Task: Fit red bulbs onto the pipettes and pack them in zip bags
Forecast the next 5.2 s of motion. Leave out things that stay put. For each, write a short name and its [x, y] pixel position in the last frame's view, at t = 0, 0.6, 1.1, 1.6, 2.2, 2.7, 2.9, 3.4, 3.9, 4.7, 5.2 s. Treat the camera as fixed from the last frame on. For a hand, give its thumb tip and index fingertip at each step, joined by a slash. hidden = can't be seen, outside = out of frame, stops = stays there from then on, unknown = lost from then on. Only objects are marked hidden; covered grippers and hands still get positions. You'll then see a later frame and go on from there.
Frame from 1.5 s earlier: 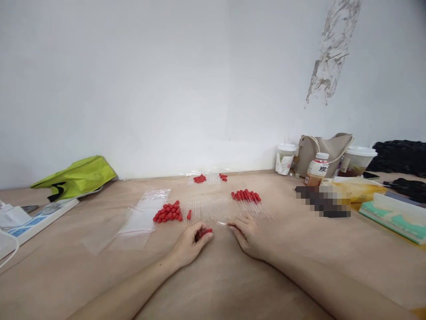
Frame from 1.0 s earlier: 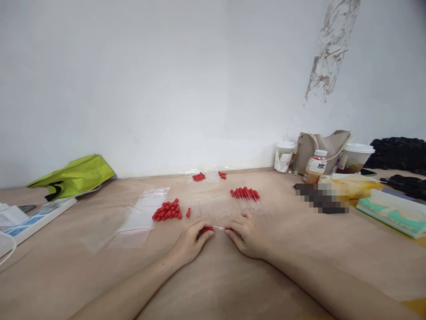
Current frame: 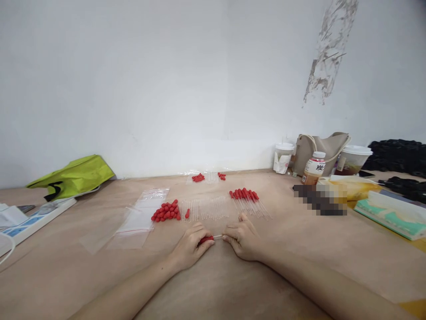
red rubber bulb: [207, 239] [210, 236] [210, 224] [233, 189] [237, 191] hidden hidden hidden hidden hidden hidden
clear glass pipette: [220, 236] [218, 235] [223, 227] [237, 198] hidden hidden hidden hidden hidden hidden hidden
red rubber bulb: [187, 213] [187, 213] [187, 213] [187, 213] [187, 213] [187, 213] [187, 212] [204, 233] [204, 229] [209, 237] [208, 238]
clear glass pipette: hidden hidden hidden hidden hidden hidden [226, 208] [232, 197] [222, 225] [221, 235] [220, 237]
left hand: [213, 240]/[213, 243] [211, 237]/[212, 239] [206, 234]/[209, 219] [205, 233]/[208, 231] [205, 234]/[209, 232] [190, 214]/[185, 213] [190, 214]/[183, 217] [203, 235]/[201, 234] [208, 230]/[208, 232] [212, 237]/[214, 241] [213, 241]/[213, 243]
right hand: [226, 235]/[227, 241] [223, 235]/[224, 241] [229, 227]/[229, 231] [238, 199]/[238, 197] [236, 200]/[237, 200] [227, 205]/[229, 204] [228, 205]/[228, 203] [230, 201]/[229, 204] [231, 227]/[223, 226] [229, 234]/[221, 236] [231, 239]/[228, 243]

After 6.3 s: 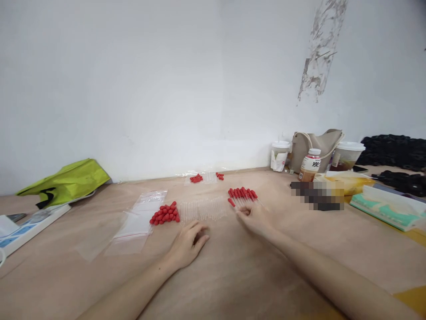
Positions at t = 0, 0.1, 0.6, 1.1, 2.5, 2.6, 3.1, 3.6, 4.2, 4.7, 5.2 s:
red rubber bulb: [231, 202] [234, 197] [228, 192] [227, 193] hidden hidden hidden hidden hidden hidden hidden
red rubber bulb: hidden hidden hidden hidden [163, 199] [173, 195] [211, 235] [207, 226] [211, 232] stops
clear glass pipette: hidden hidden hidden [223, 209] [225, 192] [226, 189] [226, 218] [221, 228] [221, 232] stops
left hand: [206, 236]/[209, 229] [207, 236]/[211, 237] [208, 236]/[212, 236] [207, 236]/[211, 236] [162, 199]/[159, 204] [171, 198]/[168, 202] [213, 236]/[213, 225] [209, 227]/[211, 228] [214, 233]/[217, 236] [213, 236]/[216, 240] [212, 234]/[217, 235]
right hand: [238, 213]/[238, 215] [239, 206]/[239, 205] [229, 198]/[230, 200] [225, 202]/[228, 205] [227, 195]/[228, 201] [228, 196]/[228, 199] [235, 220]/[228, 221] [230, 231]/[226, 234] [230, 231]/[226, 236] [230, 235]/[229, 239] [226, 233]/[226, 237]

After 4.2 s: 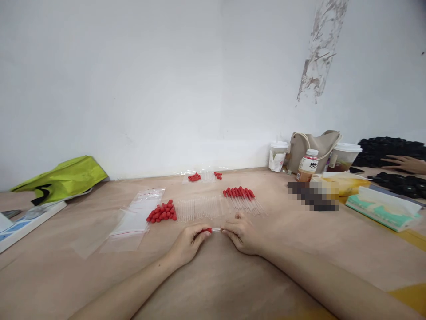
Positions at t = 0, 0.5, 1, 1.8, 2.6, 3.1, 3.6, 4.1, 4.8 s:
red rubber bulb: [208, 230] [208, 232] [207, 231] [228, 190] hidden hidden hidden hidden hidden
clear glass pipette: [218, 230] [217, 232] [217, 231] [231, 198] hidden hidden hidden hidden hidden
clear glass pipette: hidden hidden hidden hidden [219, 207] [237, 204] [236, 204] [224, 220] [218, 232]
left hand: [210, 231]/[214, 235] [210, 234]/[213, 238] [209, 233]/[214, 233] [204, 237]/[203, 243] [206, 239]/[203, 242] [172, 202]/[169, 204] [174, 201]/[171, 205] [199, 240]/[203, 235] [207, 233]/[209, 235]
right hand: [226, 230]/[223, 234] [227, 233]/[226, 237] [223, 232]/[223, 235] [230, 197]/[230, 197] [222, 202]/[224, 205] [240, 207]/[242, 210] [242, 208]/[242, 209] [234, 223]/[228, 224] [226, 233]/[221, 235]

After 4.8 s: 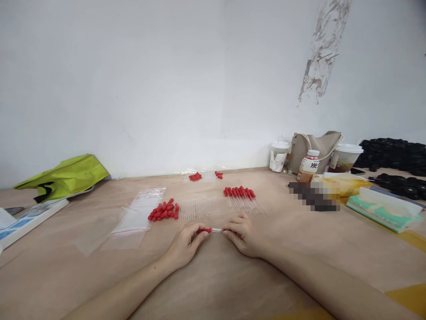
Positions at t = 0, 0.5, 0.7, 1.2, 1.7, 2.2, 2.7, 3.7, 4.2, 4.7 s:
red rubber bulb: [206, 230] [206, 234] [207, 234] [209, 238] [205, 239] [215, 214] [221, 192] stops
clear glass pipette: [218, 230] [219, 232] [218, 233] [218, 236] [217, 238] [226, 222] [223, 200] hidden hidden [225, 204]
red rubber bulb: hidden hidden hidden hidden hidden hidden hidden hidden [177, 206] [203, 233]
clear glass pipette: hidden hidden hidden hidden hidden hidden hidden [217, 208] [215, 207] [232, 206]
left hand: [207, 232]/[209, 233] [211, 236]/[213, 242] [211, 236]/[212, 242] [211, 236]/[214, 242] [212, 241]/[213, 243] [204, 232]/[207, 220] [205, 237]/[208, 239] [181, 204]/[177, 204] [178, 204]/[175, 206] [200, 236]/[201, 232]
right hand: [227, 232]/[222, 234] [225, 232]/[221, 235] [226, 232]/[222, 236] [226, 233]/[225, 238] [221, 237]/[225, 245] [229, 223]/[232, 230] [224, 199]/[226, 204] [219, 203]/[221, 204] [220, 202]/[221, 201] [231, 210]/[229, 211]

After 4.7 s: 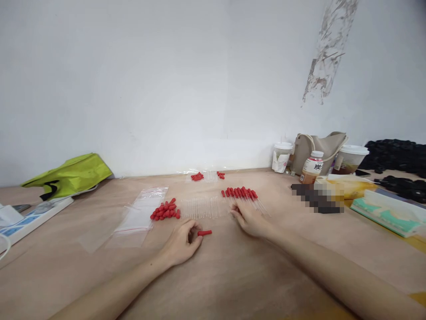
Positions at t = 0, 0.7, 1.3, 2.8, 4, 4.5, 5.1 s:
clear glass pipette: [234, 206] [222, 230] [222, 236] [223, 234] hidden hidden hidden
red rubber bulb: hidden hidden hidden hidden [178, 213] [177, 216] [192, 216]
clear glass pipette: hidden hidden hidden hidden [220, 209] [225, 197] [233, 210]
left hand: [201, 236]/[203, 232] [210, 232]/[210, 233] [214, 239]/[216, 244] [208, 235]/[212, 225] [207, 239]/[211, 235] [177, 216]/[180, 215] [188, 223]/[193, 217]
right hand: [233, 211]/[231, 212] [231, 232]/[225, 232] [230, 233]/[225, 236] [231, 234]/[231, 238] [224, 204]/[227, 207] [232, 203]/[233, 205] [243, 215]/[237, 213]

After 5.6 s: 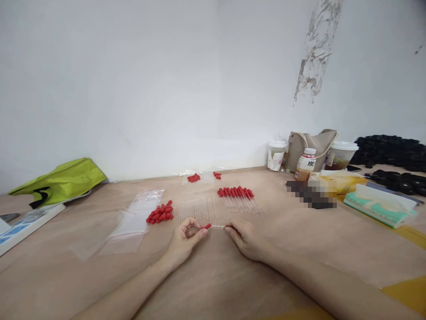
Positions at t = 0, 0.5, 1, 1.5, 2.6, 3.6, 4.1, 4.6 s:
red rubber bulb: [206, 228] [207, 230] [210, 240] [207, 246] [239, 188] hidden hidden hidden
clear glass pipette: [220, 227] [219, 230] [220, 237] [219, 244] hidden hidden hidden hidden
clear glass pipette: hidden hidden hidden hidden hidden [215, 207] [221, 201] [242, 219]
left hand: [207, 231]/[200, 230] [210, 235]/[213, 233] [213, 242]/[216, 245] [213, 246]/[215, 249] [202, 237]/[208, 237] [202, 237]/[208, 237] [171, 199]/[168, 202] [174, 202]/[173, 198]
right hand: [230, 229]/[226, 233] [227, 232]/[224, 236] [230, 238]/[230, 243] [225, 242]/[229, 250] [235, 194]/[237, 202] [217, 205]/[221, 206] [225, 206]/[227, 207] [244, 219]/[245, 222]

